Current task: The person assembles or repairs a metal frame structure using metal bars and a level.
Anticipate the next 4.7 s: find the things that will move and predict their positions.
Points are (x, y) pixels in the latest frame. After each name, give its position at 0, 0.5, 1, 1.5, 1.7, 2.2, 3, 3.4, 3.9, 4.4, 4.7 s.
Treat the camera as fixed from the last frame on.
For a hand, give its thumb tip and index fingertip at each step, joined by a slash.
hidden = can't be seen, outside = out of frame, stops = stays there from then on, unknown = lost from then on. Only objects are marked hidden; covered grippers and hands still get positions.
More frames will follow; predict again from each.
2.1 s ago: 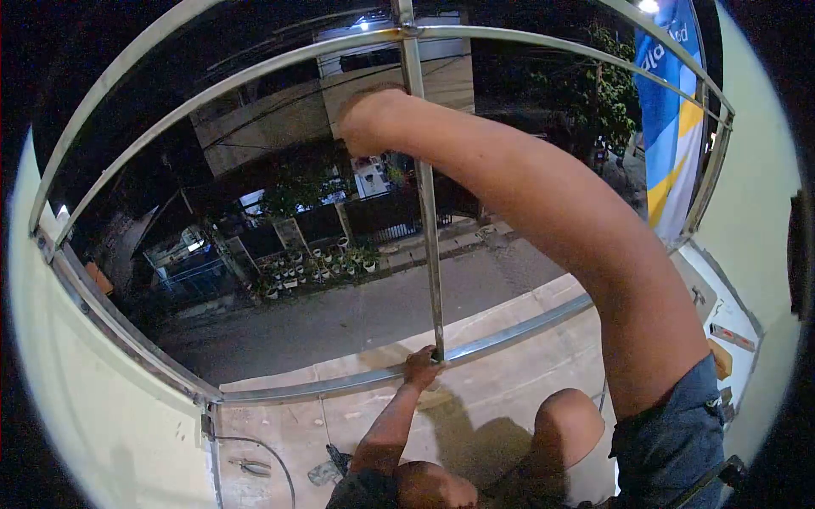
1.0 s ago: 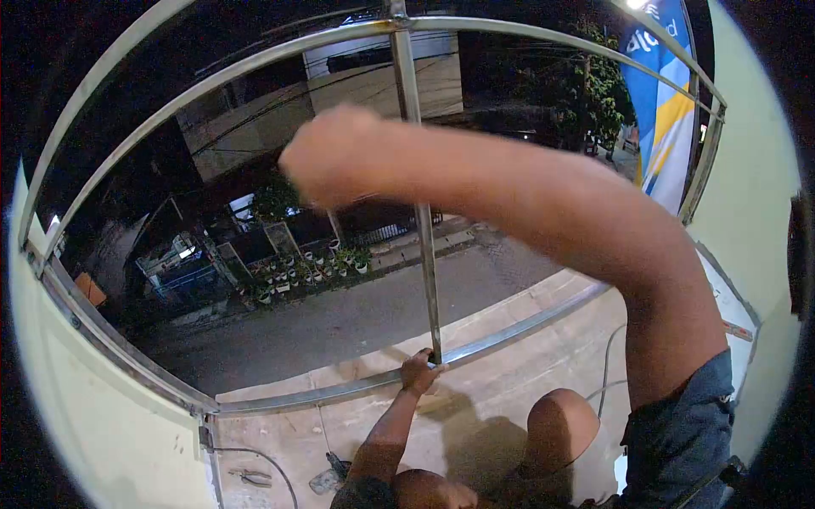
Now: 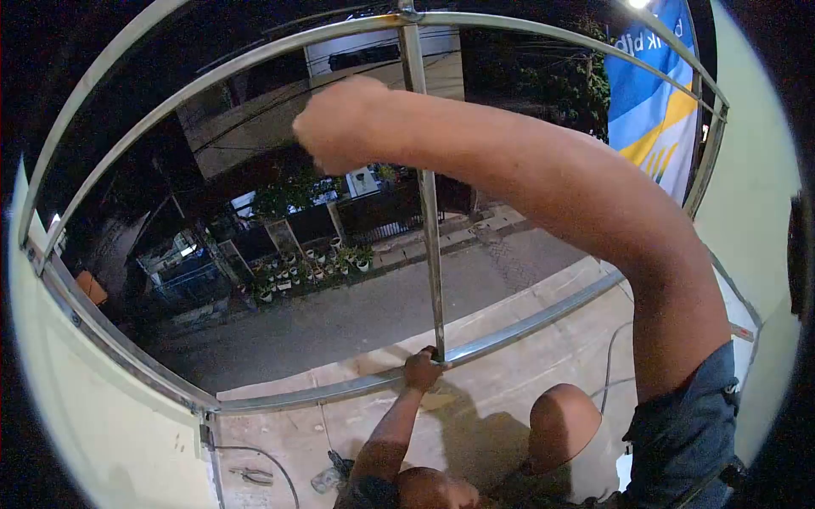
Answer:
left hand: (452, 365)/(437, 356) (450, 365)/(436, 355) (450, 363)/(435, 354) (450, 362)/(437, 352) (449, 363)/(438, 353) (449, 364)/(437, 352) (449, 367)/(437, 354) (448, 365)/(435, 352) (441, 343)/(432, 330) (461, 303)/(455, 300) (396, 299)/(414, 286)
right hand: (334, 156)/(338, 148) (333, 189)/(341, 177) (351, 202)/(353, 185) (395, 135)/(406, 165) (397, 140)/(401, 164) (399, 143)/(402, 156) (396, 160)/(407, 179) (485, 348)/(488, 333) (447, 363)/(448, 342) (441, 369)/(442, 351) (441, 368)/(442, 352)

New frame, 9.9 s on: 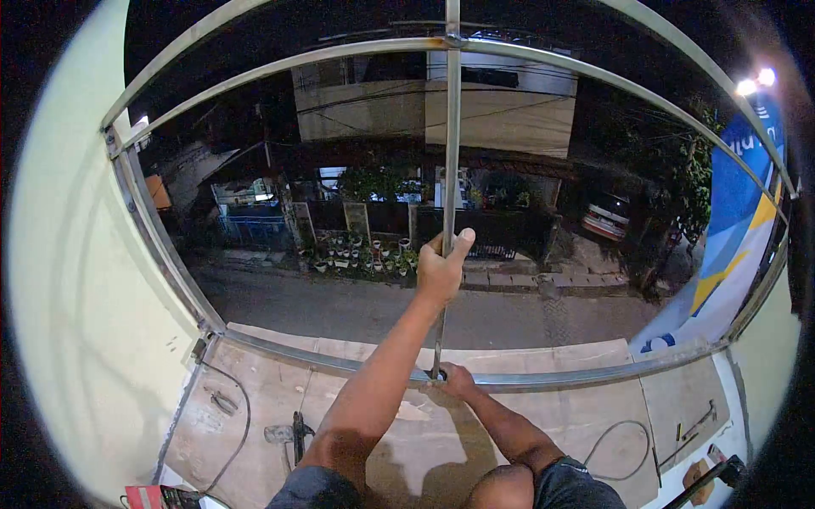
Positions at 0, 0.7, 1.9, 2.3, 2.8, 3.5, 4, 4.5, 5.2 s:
left hand: (469, 233)/(460, 257) (474, 237)/(465, 252) (466, 236)/(457, 235) (441, 311)/(423, 269) (280, 126)/(247, 81) (253, 110)/(252, 66) (267, 97)/(249, 67) (273, 101)/(256, 91) (275, 86)/(266, 78)
right hand: (429, 385)/(437, 371) (429, 386)/(437, 368) (421, 379)/(427, 364) (405, 381)/(412, 365) (434, 386)/(442, 366) (433, 387)/(441, 368) (430, 383)/(428, 369) stops

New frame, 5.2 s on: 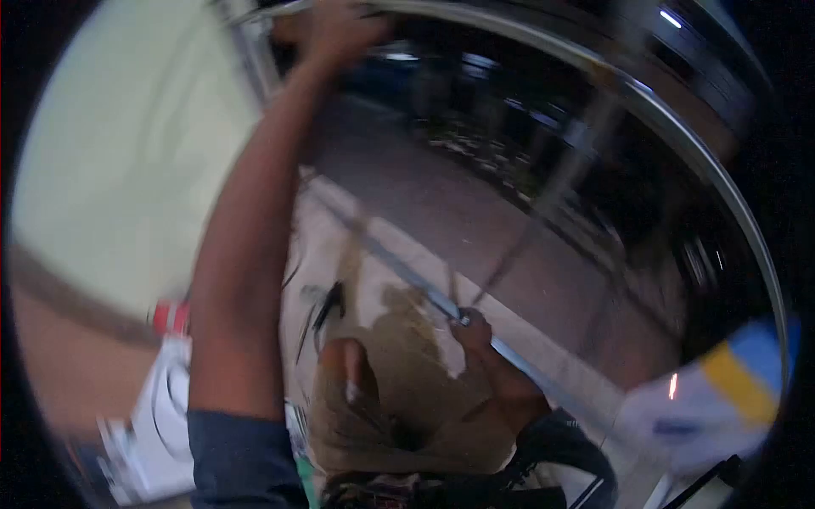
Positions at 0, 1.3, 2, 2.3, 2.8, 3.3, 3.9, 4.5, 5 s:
left hand: (403, 15)/(395, 1) (398, 8)/outside (396, 3)/outside (378, 2)/outside (428, 5)/outside (559, 277)/(541, 259) (574, 352)/(563, 349) (485, 325)/(475, 326) (415, 213)/(418, 219)
right hand: (455, 322)/(468, 311) (578, 448)/(589, 444) (504, 485)/(514, 480) (479, 499)/(493, 495) outside outside outside outside unknown

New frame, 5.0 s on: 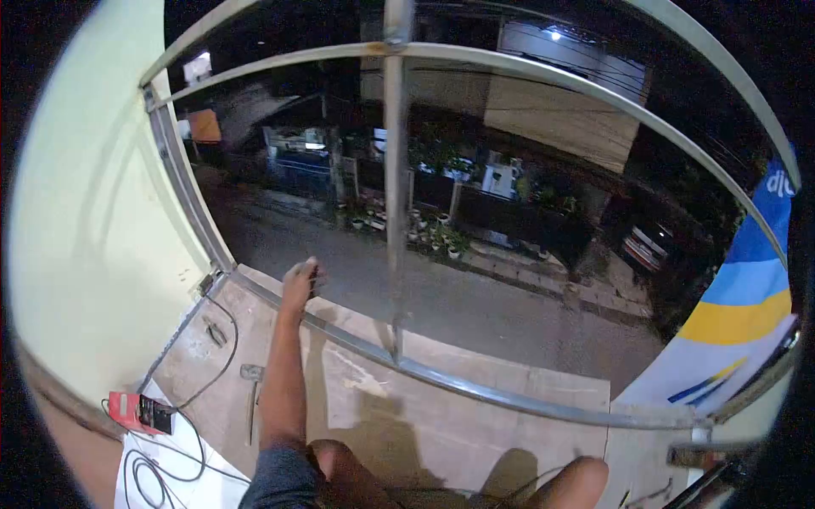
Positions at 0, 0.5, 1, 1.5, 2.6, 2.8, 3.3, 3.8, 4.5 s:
grey spirit level with orange cutouts: (707, 456) (555, 258) (441, 252) (394, 295) (405, 244) (405, 243) (410, 248) (411, 250) (391, 253)
left hand: (312, 260)/(319, 268) (362, 237)/(393, 228) (377, 254)/(375, 208) (396, 266)/(414, 263) (408, 274)/(417, 266) (404, 275)/(415, 264) (406, 276)/(418, 264) (412, 278)/(422, 271) (413, 277)/(422, 268)

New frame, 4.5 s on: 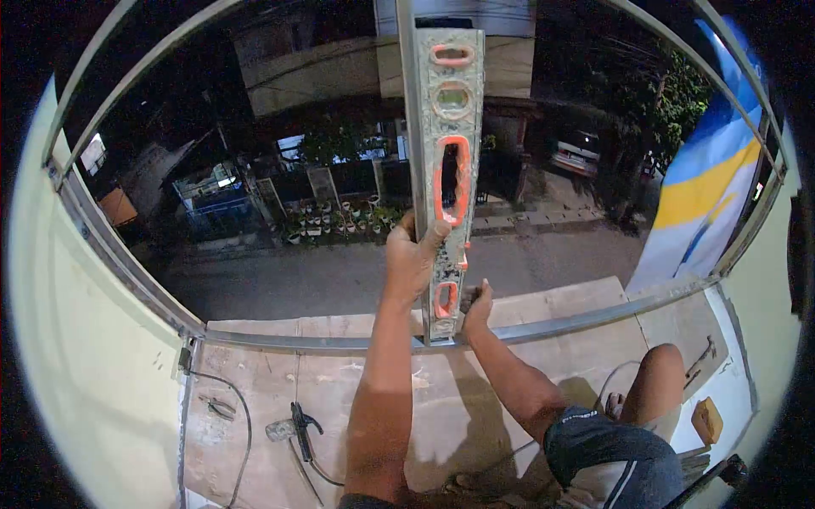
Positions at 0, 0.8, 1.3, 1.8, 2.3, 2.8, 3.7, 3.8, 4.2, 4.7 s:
right hand: (487, 280)/(471, 290) (490, 285)/(479, 296) (481, 288)/(470, 297) (481, 287)/(470, 295) (482, 287)/(470, 294) (479, 289)/(467, 297) (475, 291)/(463, 299) (475, 291)/(462, 298) (478, 290)/(467, 297) (481, 279)/(469, 285)

